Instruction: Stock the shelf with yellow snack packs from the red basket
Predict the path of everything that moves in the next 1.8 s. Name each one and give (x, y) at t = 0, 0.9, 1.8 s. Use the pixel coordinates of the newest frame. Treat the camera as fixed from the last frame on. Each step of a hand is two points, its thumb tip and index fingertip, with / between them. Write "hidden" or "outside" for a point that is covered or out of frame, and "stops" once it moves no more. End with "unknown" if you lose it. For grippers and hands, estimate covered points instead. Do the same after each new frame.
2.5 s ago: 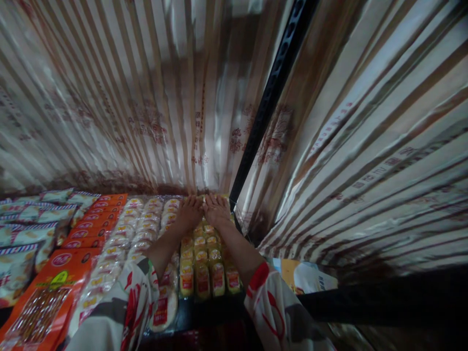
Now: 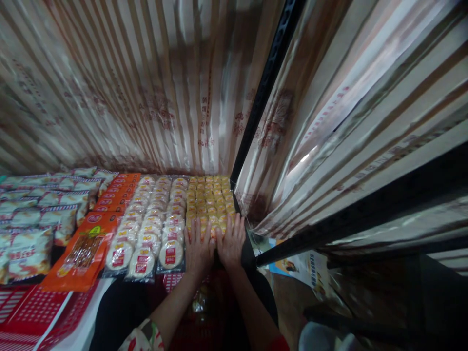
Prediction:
left hand: (211, 239)/(209, 223) (196, 290)/(202, 269) (168, 266)/(172, 246)
right hand: (218, 229)/(230, 215) (196, 293)/(195, 272) (161, 261)/(164, 240)

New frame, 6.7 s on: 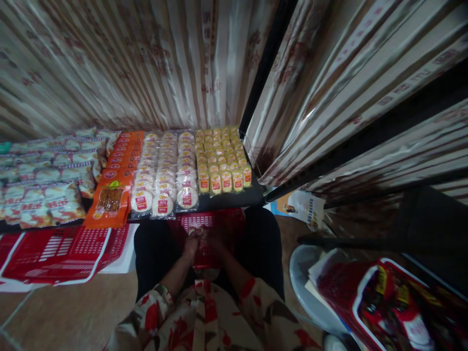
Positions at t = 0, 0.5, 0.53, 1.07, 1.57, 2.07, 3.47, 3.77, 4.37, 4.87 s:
yellow snack pack: hidden (204, 233) (204, 233) (206, 235) (206, 239) (210, 239) (222, 237) (219, 235) (219, 229) (214, 216)
left hand: (201, 238)/(201, 230) (203, 241)/(202, 233) (203, 241)/(202, 233) (199, 241)/(199, 236) (198, 241)/(198, 230) (202, 248)/(205, 235) (216, 248)/(219, 237) (218, 246)/(218, 234) (220, 238)/(219, 232) (214, 228)/(213, 219)

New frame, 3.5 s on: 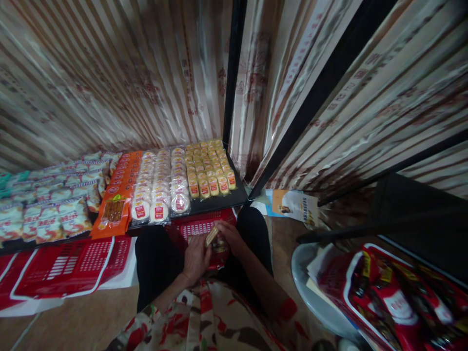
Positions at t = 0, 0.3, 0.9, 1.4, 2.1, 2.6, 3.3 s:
yellow snack pack: (212, 235) (210, 234) (209, 229) (204, 217) (195, 200) (194, 196) (195, 195)
left hand: (208, 246)/(210, 236) (209, 244)/(210, 234) (210, 236)/(210, 232) (204, 227)/(204, 220) (194, 217)/(192, 206) (194, 214)/(194, 205) (195, 213)/(198, 204)
right hand: (215, 225)/(214, 227) (215, 224)/(213, 224) (212, 232)/(210, 226) (206, 226)/(204, 218) (198, 205)/(197, 199) (199, 202)/(200, 195) (201, 200)/(200, 191)

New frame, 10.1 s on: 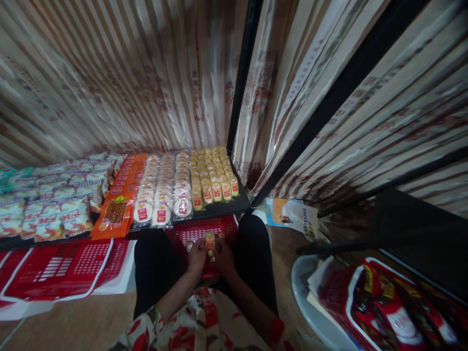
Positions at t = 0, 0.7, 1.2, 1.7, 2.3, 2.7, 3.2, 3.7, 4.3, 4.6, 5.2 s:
yellow snack pack: (211, 243) (213, 229) (212, 212) (210, 204) (208, 202) (208, 201) (208, 197) (209, 195) hidden hidden hidden
left hand: (206, 247)/(207, 241) (207, 233)/(209, 227) (207, 220)/(206, 212) (205, 212)/(207, 206) (204, 213)/(206, 204) (204, 213)/(207, 203) (207, 205)/(204, 193) (207, 202)/(203, 188) (210, 199)/(205, 188) unknown
right hand: (215, 249)/(212, 242) (217, 236)/(216, 227) (217, 219)/(216, 210) (215, 209)/(214, 202) (214, 205)/(212, 198) (214, 204)/(213, 198) (214, 205)/(214, 204) (227, 195)/(227, 189) (221, 187)/(229, 176) stops

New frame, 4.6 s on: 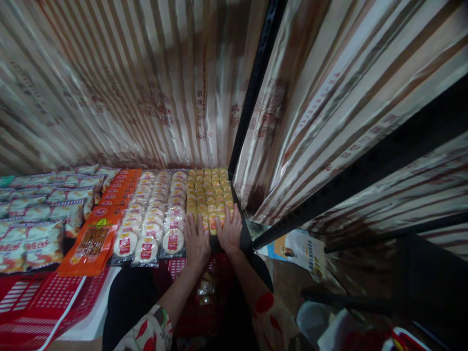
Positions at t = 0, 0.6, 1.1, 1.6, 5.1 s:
right hand: (217, 218)/(227, 205) (217, 217)/(227, 205) (216, 218)/(228, 205) (223, 226)/(232, 213) unknown

